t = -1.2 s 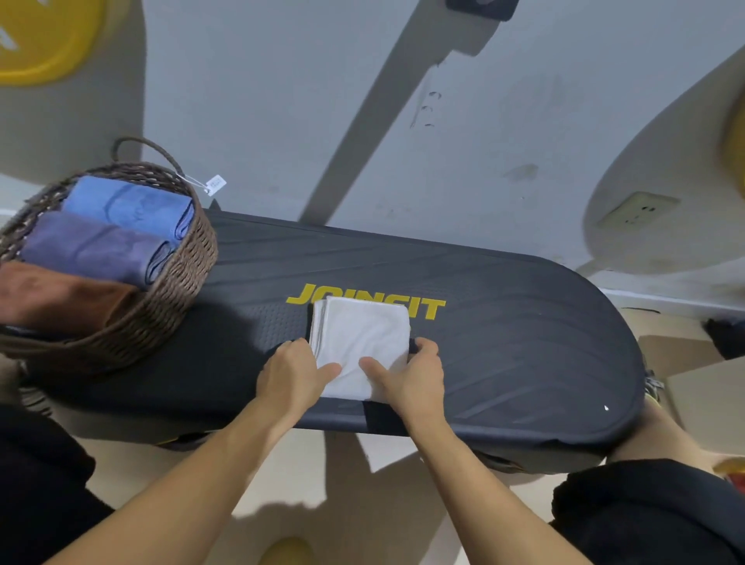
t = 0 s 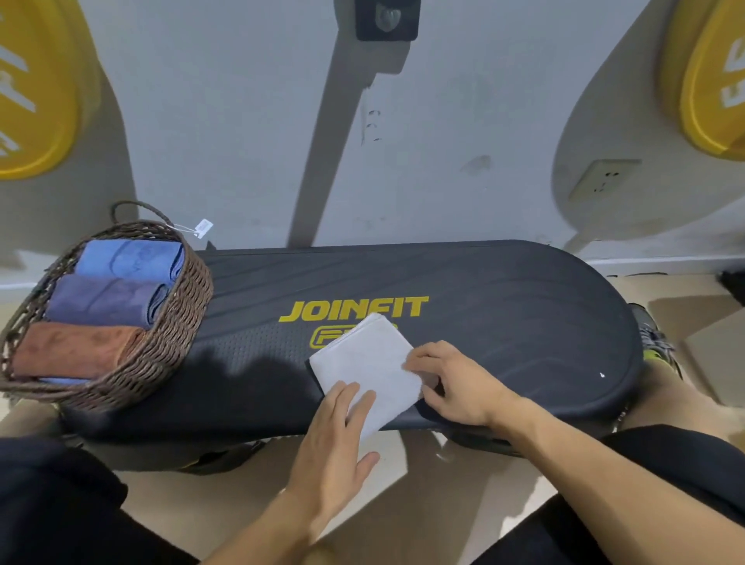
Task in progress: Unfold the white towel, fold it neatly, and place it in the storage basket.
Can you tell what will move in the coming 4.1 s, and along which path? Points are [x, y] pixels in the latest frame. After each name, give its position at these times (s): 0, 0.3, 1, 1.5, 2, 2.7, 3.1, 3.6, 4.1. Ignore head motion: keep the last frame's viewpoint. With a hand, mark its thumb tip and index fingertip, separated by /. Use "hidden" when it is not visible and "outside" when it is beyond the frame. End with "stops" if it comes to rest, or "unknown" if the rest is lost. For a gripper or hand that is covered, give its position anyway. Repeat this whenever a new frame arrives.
white towel: [368, 370] [367, 364] [363, 374] [365, 368] [369, 359] [206, 291] [107, 229] [117, 235] [109, 231]
left hand: [377, 463]/[369, 403] [359, 407]/[365, 391] [325, 357]/[314, 370] [327, 336]/[307, 369] [354, 322]/[348, 344] [177, 247]/[192, 239] [58, 208]/[53, 205] [94, 231]/[99, 217] [71, 233]/[59, 210]
right hand: [424, 384]/[403, 364] [410, 402]/[402, 365] [390, 355]/[401, 358] [405, 346]/[411, 352] [420, 352]/[416, 359] [215, 289]/[242, 298] [130, 214]/[152, 224] [134, 239]/[142, 222] [149, 222]/[168, 201]

